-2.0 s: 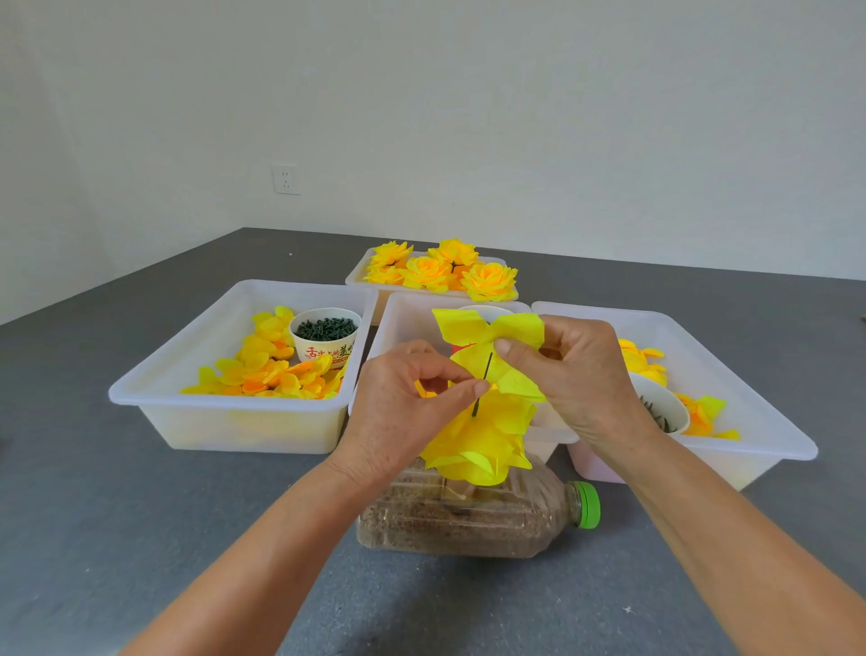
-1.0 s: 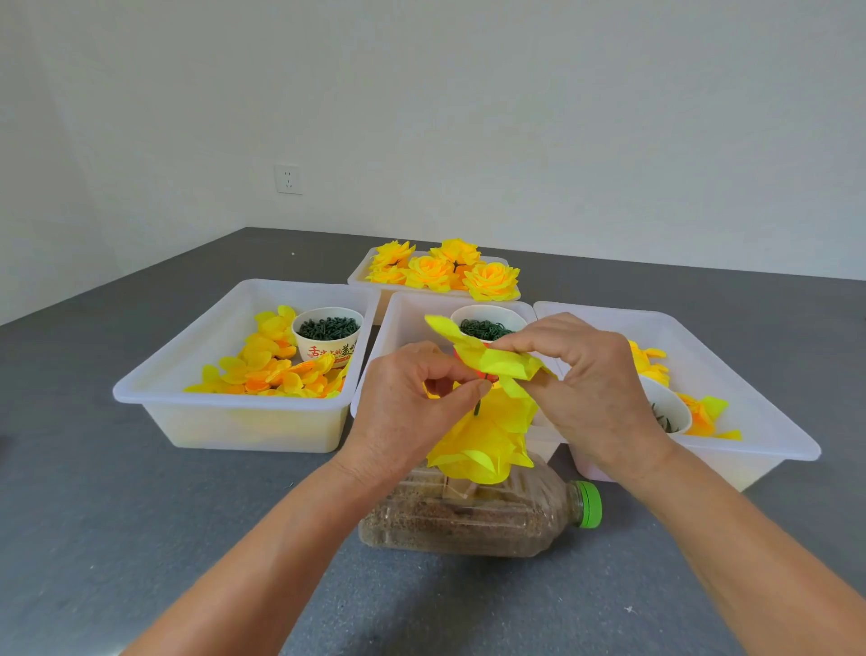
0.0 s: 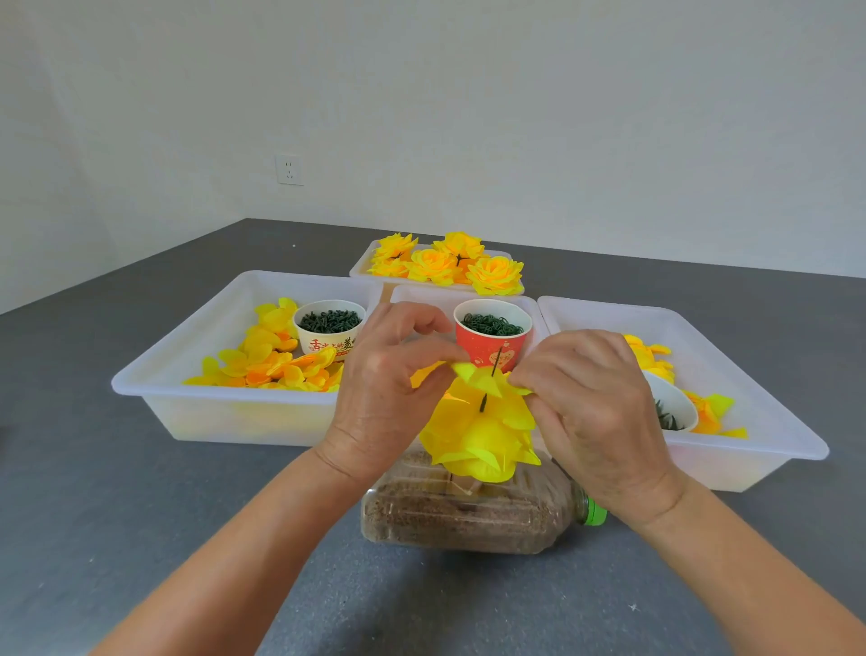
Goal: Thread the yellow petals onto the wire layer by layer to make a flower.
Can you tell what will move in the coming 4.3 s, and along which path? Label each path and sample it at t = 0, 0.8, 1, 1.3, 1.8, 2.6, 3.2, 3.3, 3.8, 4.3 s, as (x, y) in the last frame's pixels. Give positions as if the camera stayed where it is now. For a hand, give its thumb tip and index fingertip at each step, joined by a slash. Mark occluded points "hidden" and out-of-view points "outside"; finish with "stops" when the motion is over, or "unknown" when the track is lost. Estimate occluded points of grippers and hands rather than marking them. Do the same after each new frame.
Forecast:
yellow fabric petal layer: (489, 381) (480, 401) (479, 400) (479, 399) (477, 408) (473, 418) (475, 416) (476, 417) (482, 420) (482, 425)
left hand: (450, 357)/(461, 352) (443, 383)/(450, 378) (440, 382)/(451, 378) (438, 385)/(455, 376) (442, 381)/(452, 391) (443, 407)/(447, 410) (421, 401)/(453, 405) (414, 389)/(454, 387) (488, 421)/(479, 412) (483, 419)/(477, 413)
right hand: (533, 364)/(519, 376) (524, 382)/(505, 392) (524, 394)/(506, 395) (513, 413)/(498, 400) (518, 418)/(493, 408) (524, 422)/(489, 427) (474, 408)/(477, 403) (474, 409)/(479, 409) (477, 414)/(481, 420) (476, 416)/(481, 419)

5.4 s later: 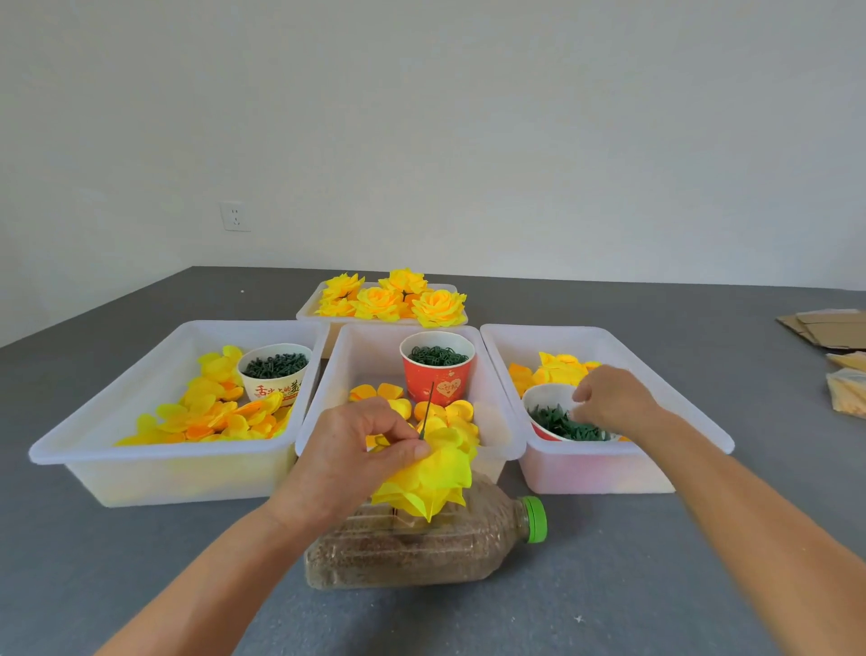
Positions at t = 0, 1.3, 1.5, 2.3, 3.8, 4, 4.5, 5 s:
green star-shaped calyx: hidden (557, 386) (509, 361) (418, 383) (411, 435) (412, 439) (416, 441) (417, 449)
left hand: (428, 446)/(419, 450) (425, 444)/(415, 449) (425, 444)/(415, 451) (425, 443)/(414, 450) (407, 459)/(394, 437) (410, 461)/(391, 427) (411, 435)/(413, 428) (413, 436)/(414, 440)
right hand: (575, 414)/(579, 405) (559, 388)/(560, 379) (513, 358)/(513, 349) (426, 383)/(414, 377) (409, 438)/(408, 429) (407, 440)/(408, 436) (407, 445)/(406, 435) (409, 455)/(414, 448)

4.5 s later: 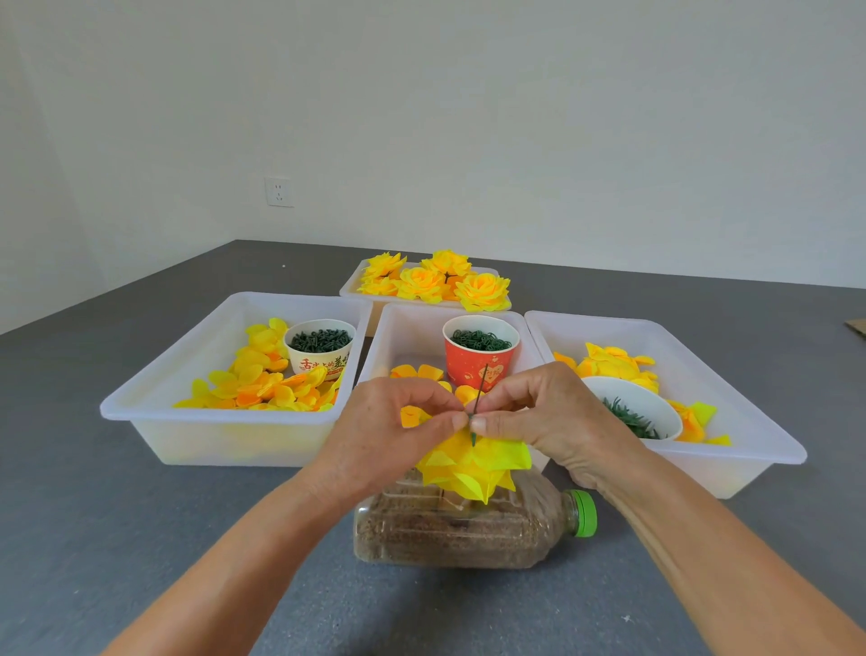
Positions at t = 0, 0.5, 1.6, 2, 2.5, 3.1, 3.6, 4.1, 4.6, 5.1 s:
green star-shaped calyx: (472, 425) (472, 433) (470, 436) (469, 436) (467, 434) (469, 444) hidden hidden hidden (463, 437)
left hand: (467, 419)/(470, 411) (468, 419)/(470, 424) (465, 434)/(467, 434) (464, 433)/(468, 430) (485, 404)/(481, 401) (484, 402)/(475, 411) stops
right hand: (463, 428)/(464, 418) (464, 438)/(470, 431) (465, 438)/(475, 439) (467, 436)/(474, 439) (456, 423)/(459, 431) (455, 432)/(471, 438) (452, 426)/(468, 436) (457, 417)/(469, 442) (453, 415)/(464, 422) (457, 430)/(454, 418)

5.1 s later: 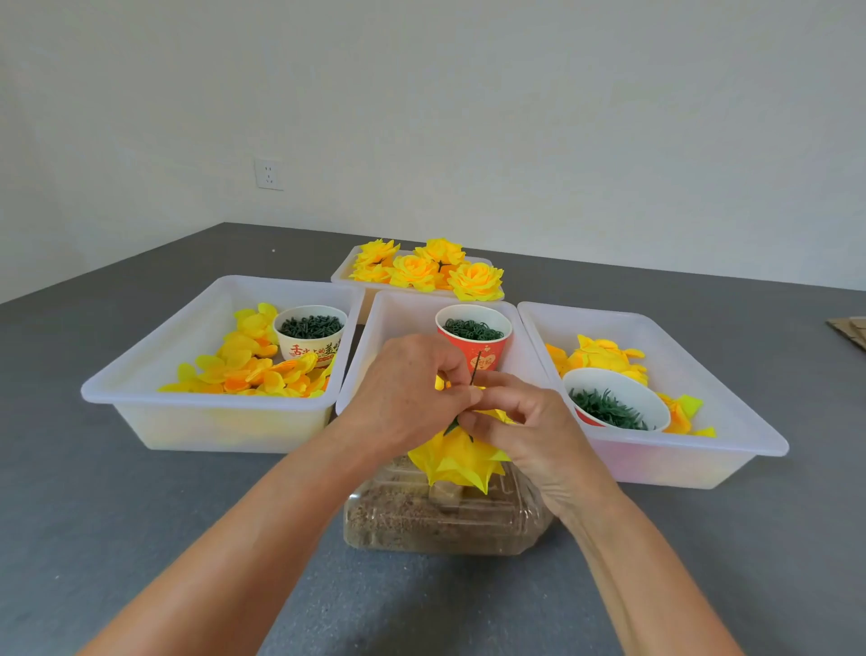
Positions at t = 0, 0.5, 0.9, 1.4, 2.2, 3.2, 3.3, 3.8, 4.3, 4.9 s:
yellow fabric flower: (457, 449) (458, 449) (458, 448) (451, 449) (454, 447) (451, 446) (452, 446) (453, 449) (449, 426) (452, 411)
green star-shaped calyx: (456, 425) (462, 431) (461, 431) hidden hidden (457, 418) (461, 418) (455, 420) (464, 408) (468, 393)
left hand: (481, 388)/(470, 398) (481, 390)/(470, 399) (480, 387)/(468, 399) (483, 386)/(471, 401) (476, 389)/(469, 402) (464, 387)/(464, 388) (457, 408)/(457, 400) (456, 421)/(450, 404) (423, 460)/(422, 451) (458, 460)/(458, 431)
right hand: (450, 418)/(448, 405) (444, 415)/(443, 407) (442, 419)/(450, 413) (448, 403)/(458, 428) (446, 408)/(457, 428) (451, 415)/(451, 411) (459, 414)/(462, 412) (455, 417)/(460, 414) (460, 394)/(463, 404) (467, 379)/(469, 393)

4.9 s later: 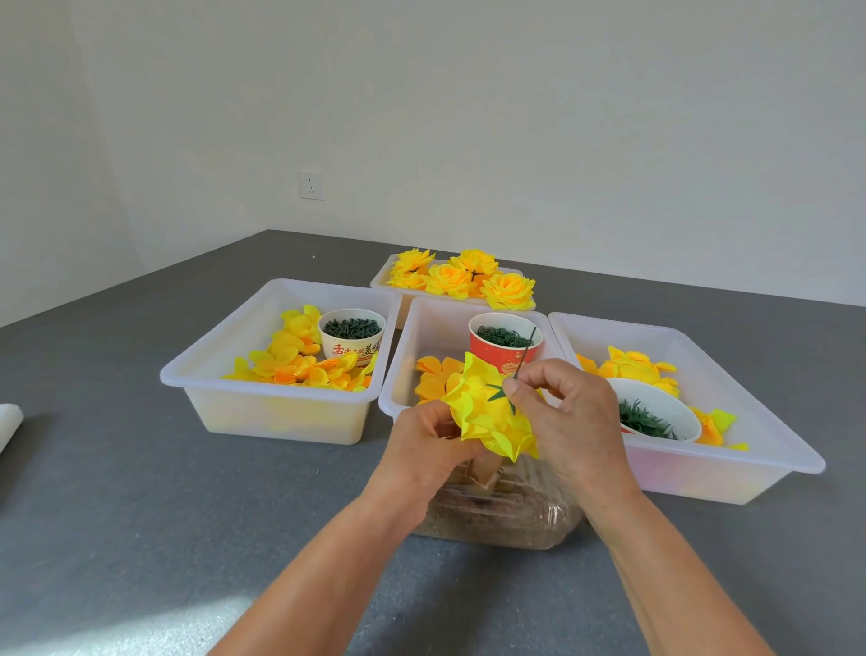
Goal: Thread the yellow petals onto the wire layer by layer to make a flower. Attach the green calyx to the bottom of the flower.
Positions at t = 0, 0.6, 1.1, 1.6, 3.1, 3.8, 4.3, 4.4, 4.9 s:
yellow fabric flower: (490, 408) (494, 400) (497, 380) (507, 359) (520, 301) (491, 319) (475, 315) (480, 306) (496, 289)
green star-shaped calyx: (505, 392) (508, 382) (512, 358) (523, 337) hidden hidden hidden hidden hidden
left hand: (493, 455)/(493, 429) (498, 442)/(495, 420) (495, 428)/(482, 425) (502, 425)/(498, 427) (489, 295)/(497, 311) (467, 294)/(474, 291) (457, 294)/(458, 288) (454, 282)/(455, 283) (450, 278)/(460, 296)
right hand: (504, 379)/(506, 392) (506, 368)/(511, 384) (515, 343)/(516, 355) (526, 322)/(526, 336) (513, 323)/(512, 318) (493, 341)/(489, 333) (481, 328)/(476, 328) (477, 320)/(474, 321) (482, 306)/(485, 304)

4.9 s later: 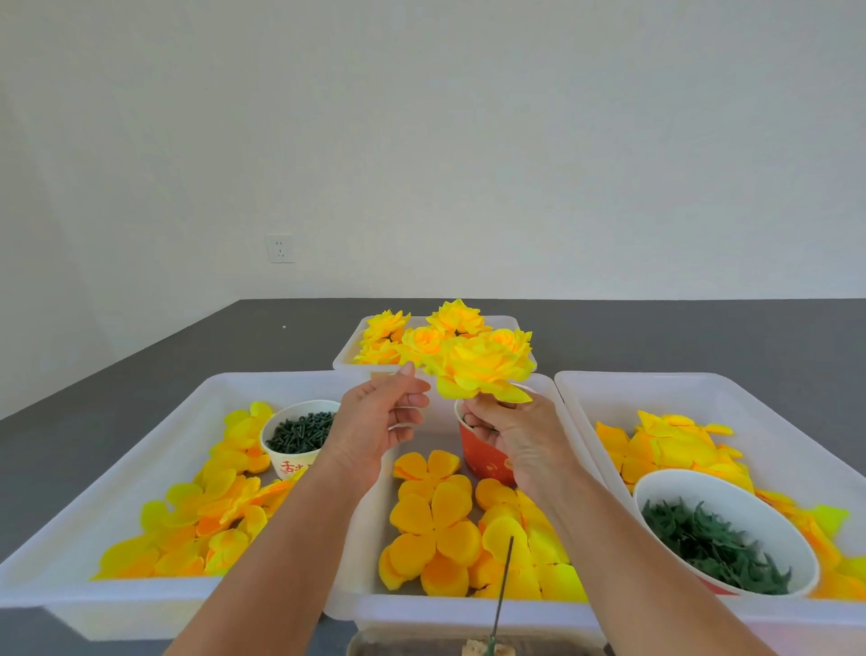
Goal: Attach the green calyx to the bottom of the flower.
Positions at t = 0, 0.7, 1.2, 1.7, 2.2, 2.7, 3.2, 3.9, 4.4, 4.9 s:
yellow fabric flower: (479, 368) (461, 376) (456, 384) (447, 398) (454, 388) (461, 390) (460, 394) (458, 403) (455, 411) (450, 422)
left hand: (414, 364)/(431, 385) (410, 368)/(413, 392) (418, 386)/(420, 387) (399, 414)/(424, 389) (392, 374)/(404, 366) (429, 396)/(429, 423) (428, 401)/(423, 397) (430, 420)/(426, 420) (423, 419)/(429, 418) (416, 408)/(418, 394)
right hand: (464, 393)/(466, 389) (458, 396)/(451, 396) (449, 407)/(443, 392) (451, 414)/(442, 407) (461, 409)/(449, 394) (466, 406)/(459, 398) (465, 409)/(455, 397) (468, 418)/(458, 406) (464, 420)/(455, 410) (462, 434)/(457, 421)

